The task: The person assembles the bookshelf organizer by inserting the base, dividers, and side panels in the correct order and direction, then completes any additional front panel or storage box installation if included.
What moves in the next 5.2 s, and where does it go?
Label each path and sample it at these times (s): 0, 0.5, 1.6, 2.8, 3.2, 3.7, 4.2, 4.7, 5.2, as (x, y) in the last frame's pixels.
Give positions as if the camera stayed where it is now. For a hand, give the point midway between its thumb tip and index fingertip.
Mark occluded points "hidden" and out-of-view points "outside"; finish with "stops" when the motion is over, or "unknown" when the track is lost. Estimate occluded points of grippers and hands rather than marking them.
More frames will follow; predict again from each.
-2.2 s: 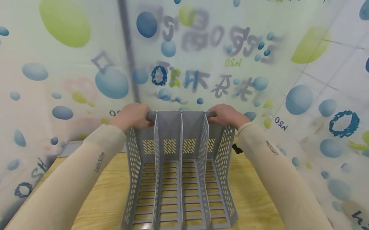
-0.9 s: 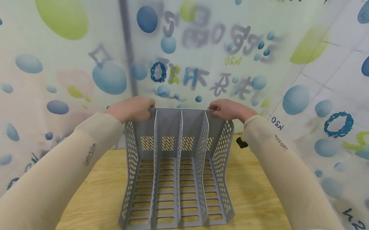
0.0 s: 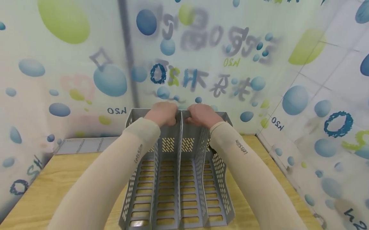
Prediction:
gray slotted file organizer: (179, 166) (178, 164) (178, 165) (194, 157) (203, 156) stops
long flat gray front panel: (92, 145) (92, 145) (92, 145) (92, 145) (92, 145) (93, 139) (110, 143) (107, 147) (118, 164)
left hand: (167, 119) (167, 119) (138, 107) (121, 163) (127, 158) (132, 153) (134, 171) (124, 162) (121, 180)
right hand: (186, 121) (186, 120) (202, 113) (244, 129) (252, 138) (244, 132) stops

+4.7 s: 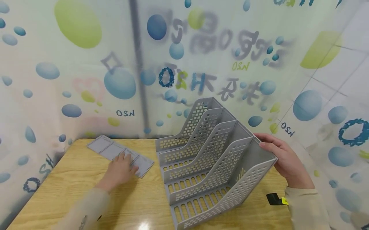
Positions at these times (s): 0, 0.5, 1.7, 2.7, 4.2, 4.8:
long flat gray front panel: (120, 155) (131, 171) (142, 184) (145, 184) (150, 169) (151, 167)
left hand: (131, 164) (128, 182) (142, 189) (145, 188) (141, 155) (142, 152)
right hand: (253, 140) (252, 140) (244, 143) (243, 149) (235, 123) (236, 123)

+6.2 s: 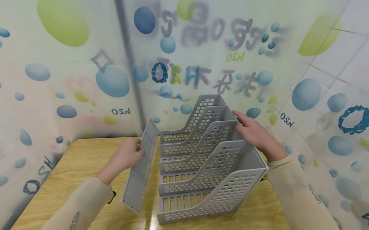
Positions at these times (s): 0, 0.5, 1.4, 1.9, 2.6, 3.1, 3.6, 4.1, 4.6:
long flat gray front panel: (142, 165) (144, 164) (150, 165) (153, 166) (155, 167) (156, 166) (157, 166) (157, 167) (158, 170)
left hand: (139, 150) (142, 147) (149, 151) (152, 152) (156, 153) (155, 152) (155, 154) (158, 143) (163, 139)

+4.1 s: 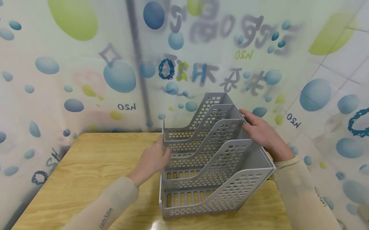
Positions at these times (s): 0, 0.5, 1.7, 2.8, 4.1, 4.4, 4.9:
gray slotted file organizer: (210, 156) hidden (212, 156) (208, 156) (182, 143) (178, 136) (176, 134)
long flat gray front panel: (162, 164) (163, 166) (163, 170) (160, 174) (171, 187) (176, 179) (175, 175)
left hand: (163, 139) (168, 136) (168, 142) (157, 148) (156, 178) (160, 177) (160, 172)

